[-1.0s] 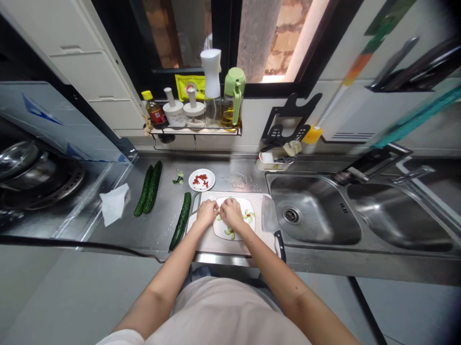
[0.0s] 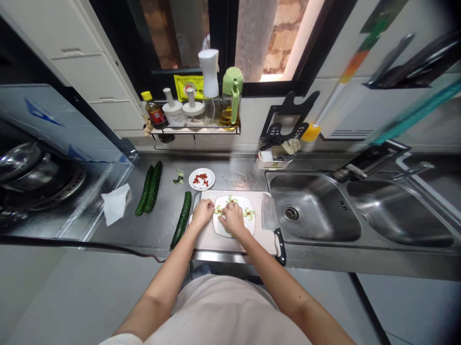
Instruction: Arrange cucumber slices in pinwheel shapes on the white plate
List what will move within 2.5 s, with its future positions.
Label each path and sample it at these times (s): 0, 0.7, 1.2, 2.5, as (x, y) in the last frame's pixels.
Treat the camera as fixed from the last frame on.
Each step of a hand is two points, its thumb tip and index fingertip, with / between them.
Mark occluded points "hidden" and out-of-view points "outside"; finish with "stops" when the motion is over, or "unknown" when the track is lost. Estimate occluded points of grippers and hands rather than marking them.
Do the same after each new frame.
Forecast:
left hand: (212, 208)/(213, 207) (213, 208)/(213, 207) (209, 206)/(209, 205) (218, 227)/(214, 218)
right hand: (219, 215)/(222, 216) (220, 215)/(222, 215) (238, 207)/(237, 209) (252, 229)/(252, 222)

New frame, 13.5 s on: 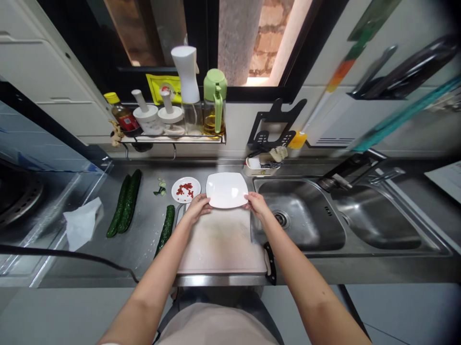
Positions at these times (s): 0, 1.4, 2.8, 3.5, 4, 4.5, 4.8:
cucumber with a cut end: (166, 231) (166, 231) (166, 231) (164, 236) (164, 239) (163, 240) (188, 250)
left hand: (212, 197)/(208, 196) (208, 197)/(208, 193) (191, 220)/(190, 216) (166, 228)/(163, 222) (171, 231)/(163, 222) (169, 234)/(164, 222) (192, 243)/(196, 228)
right hand: (242, 196)/(245, 197) (239, 195)/(240, 197) (241, 193)/(242, 192) (265, 238)/(265, 234) (262, 244)/(267, 235) stops

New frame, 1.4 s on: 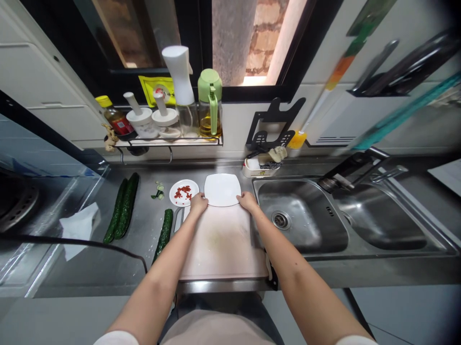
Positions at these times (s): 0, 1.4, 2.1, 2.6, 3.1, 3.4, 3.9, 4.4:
cucumber with a cut end: (164, 236) (164, 236) (161, 243) (160, 246) (159, 247) (184, 257) (193, 255) (193, 256)
cleaver with black handle: (261, 242) (261, 242) (262, 241) (262, 242) (263, 244) (262, 243) (263, 243) (281, 231)
left hand: (207, 200)/(207, 195) (189, 224)/(188, 219) (164, 233)/(161, 226) (169, 236)/(161, 226) (167, 239)/(162, 227) (190, 248)/(194, 232) (198, 248)/(205, 234) (198, 248)/(205, 234)
right hand: (238, 197)/(239, 198) (240, 195)/(241, 193) (265, 241)/(265, 237) (263, 247)/(268, 238) (264, 248)/(268, 237) (264, 247)/(268, 236) (264, 247)/(268, 237) (277, 237)/(280, 233)

